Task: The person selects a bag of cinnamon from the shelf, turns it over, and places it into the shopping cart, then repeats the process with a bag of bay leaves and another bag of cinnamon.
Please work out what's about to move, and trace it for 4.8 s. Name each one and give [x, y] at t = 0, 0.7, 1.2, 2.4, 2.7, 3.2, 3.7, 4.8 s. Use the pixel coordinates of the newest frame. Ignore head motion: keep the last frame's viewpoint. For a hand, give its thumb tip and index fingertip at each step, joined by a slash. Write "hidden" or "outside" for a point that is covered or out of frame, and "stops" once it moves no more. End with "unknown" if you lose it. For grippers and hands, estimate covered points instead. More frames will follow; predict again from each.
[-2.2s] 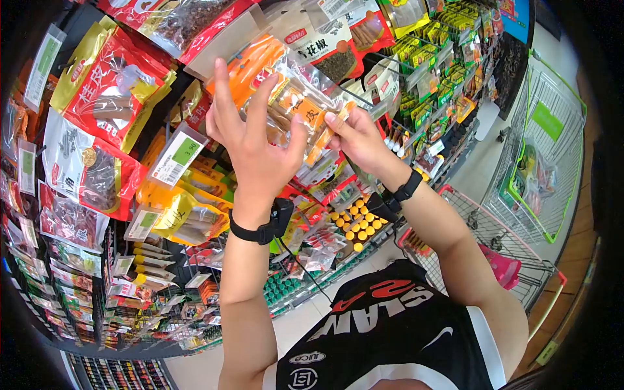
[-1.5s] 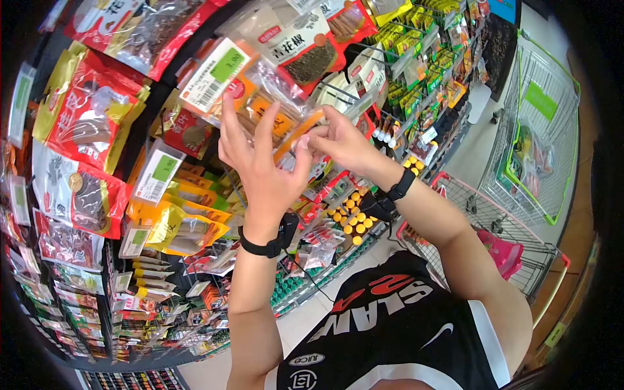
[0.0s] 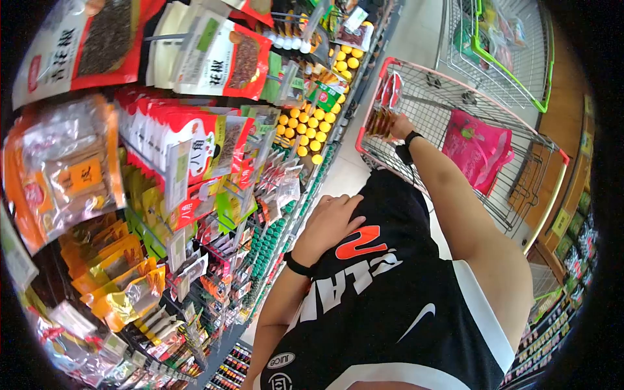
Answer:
red and gold bay leaf bag: hidden [393, 132] [301, 248] [284, 283] [268, 271] [178, 214] [133, 223] [109, 230]
clear price tag holder with bay leaf label: [73, 320] [73, 320] [73, 320] [73, 320] [73, 320] [73, 320] [60, 328] [72, 308]
left hand: [363, 219]/[359, 198] [365, 241]/[363, 221] [317, 254]/[309, 244] [294, 304]/[287, 298] [275, 307]/[262, 297] [139, 346]/[112, 341] [115, 364]/[82, 360] [124, 313]/[93, 319]
right hand: [391, 124]/[386, 114] [402, 121]/[403, 127] [321, 288]/[296, 263] [308, 307]/[299, 292] [296, 294]/[283, 284] [207, 262]/[188, 244] [147, 272]/[129, 256] [120, 267]/[96, 240]

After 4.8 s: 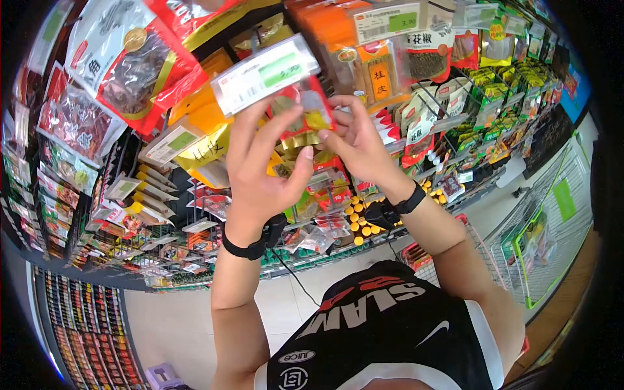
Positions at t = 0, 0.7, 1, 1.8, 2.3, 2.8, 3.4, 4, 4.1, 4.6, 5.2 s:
red and gold bay leaf bag: [297, 109] [281, 54] [281, 81] stops
red and gold bay leaf bag: hidden hidden hidden hidden [424, 253] [426, 257] [355, 302] [293, 305] [292, 303] [312, 284] [330, 169]
left hand: [303, 149]/[295, 108] [319, 96]/[311, 55] [340, 138]/[340, 108] [386, 278]/[395, 267] [378, 285]/[384, 273] [372, 308]/[380, 296] [346, 310]/[346, 293] [307, 321]/[308, 310] [307, 324]/[304, 310] [303, 323]/[297, 308] [280, 231]/[278, 204]
right hand: [319, 134]/[326, 102] [373, 224]/[373, 215] [457, 202]/[455, 199] [417, 255]/[428, 248] [409, 256]/[417, 250] [434, 255]/[434, 260] [364, 313]/[352, 307] [306, 338]/[296, 320] [306, 333]/[300, 313] [330, 305]/[330, 293] [365, 192]/[367, 171]

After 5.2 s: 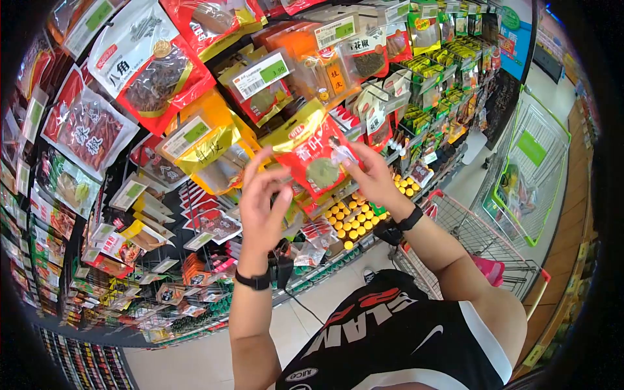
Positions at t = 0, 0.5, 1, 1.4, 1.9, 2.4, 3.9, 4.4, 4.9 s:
red and gold bay leaf bag: [312, 151] [284, 113] [275, 113] [279, 116] [266, 92] [252, 95] [259, 93] stops
red and gold bay leaf bag: hidden hidden hidden hidden hidden hidden [415, 235] [347, 261] [299, 280]
clear price tag holder with bay leaf label: [260, 75] [251, 64] [245, 57] [260, 75] stops
left hand: [287, 190]/[282, 169] [280, 116]/[255, 83] [282, 113]/[271, 86] [303, 119]/[298, 108] [286, 98]/[278, 71] [282, 95]/[270, 72] [313, 207]/[309, 188] [344, 280]/[340, 258] [304, 292]/[305, 278]
right hand: [345, 161]/[342, 147] [320, 119]/[316, 106] [309, 112]/[306, 99] [311, 120]/[304, 99] [325, 139]/[315, 116] [436, 156]/[434, 159] [419, 229]/[422, 232] [351, 273]/[344, 261] [323, 298]/[320, 275]

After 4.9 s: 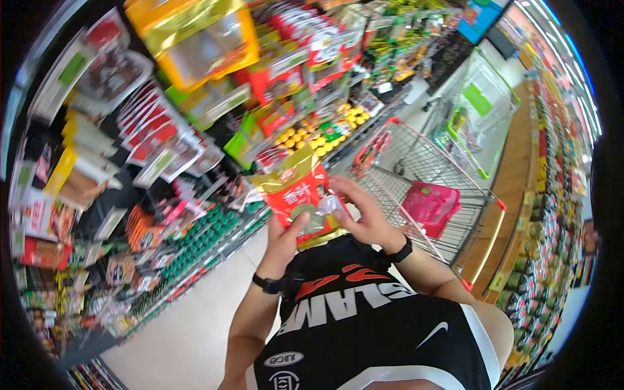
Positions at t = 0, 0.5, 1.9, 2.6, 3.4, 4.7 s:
red and gold bay leaf bag: [298, 198] [289, 216] [314, 99] [308, 23] outside outside
left hand: [305, 214]/[301, 197] [299, 260]/[280, 221] [270, 167]/[270, 165] outside outside [380, 102]/[369, 100]
right hand: [337, 214]/[331, 183] [307, 243]/[287, 212] [340, 121]/[333, 114] [344, 36]/[335, 23] [320, 5]/outside [378, 65]/[358, 53]

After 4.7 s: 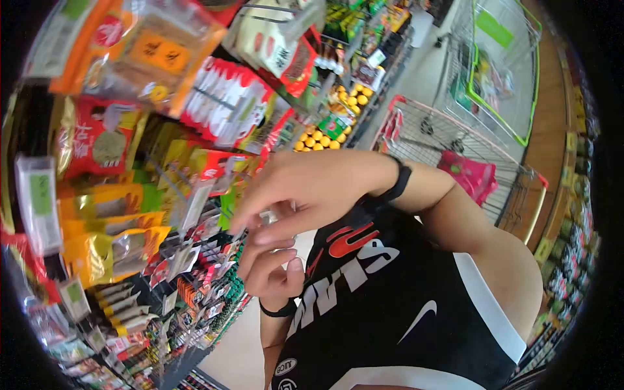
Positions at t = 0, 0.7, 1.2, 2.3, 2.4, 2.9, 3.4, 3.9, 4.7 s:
red and gold bay leaf bag: hidden hidden [377, 153] [347, 295] [349, 300] [313, 289] [350, 268] [358, 235] [419, 201]
left hand: [299, 256]/[288, 250] [364, 208]/[363, 205] [343, 210]/[342, 207] [337, 302]/[328, 264] [337, 305]/[332, 275] [318, 296]/[301, 281] [340, 291]/[319, 274] [366, 260]/[357, 248] [419, 233]/[411, 219]
right hand: [265, 235]/[232, 224] [386, 171]/[378, 158] [370, 162]/[375, 161] [365, 312]/[367, 308] [361, 318]/[363, 314] [318, 337]/[322, 302] [373, 291]/[374, 283] [401, 251]/[412, 219] [431, 220]/[420, 200]

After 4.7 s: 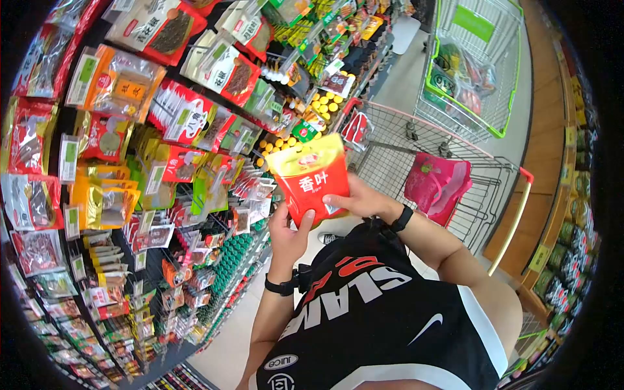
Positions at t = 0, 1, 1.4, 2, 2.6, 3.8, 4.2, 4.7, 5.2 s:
red and gold bay leaf bag: [312, 180] [167, 153] [115, 147] [109, 150] [102, 152] [106, 139] stops
clear price tag holder with bay leaf label: [68, 158] [68, 158] [55, 150] [57, 151] [69, 158] stops
left hand: [311, 210]/[303, 196] [103, 203]/[89, 189] [82, 202]/[60, 187] [86, 202]/[59, 185] [133, 232]/[115, 214] [284, 202]/[284, 198] [333, 186]/[335, 180] [317, 174]/[318, 167] [311, 188]/[312, 180]
right hand: [324, 198]/[316, 180] [176, 156]/[166, 138] [121, 159]/[115, 143] [109, 152]/[106, 132] [100, 153]/[96, 136] [326, 132]/[330, 130] [341, 168]/[342, 162] [335, 165]/[336, 156] [339, 172]/[343, 168]

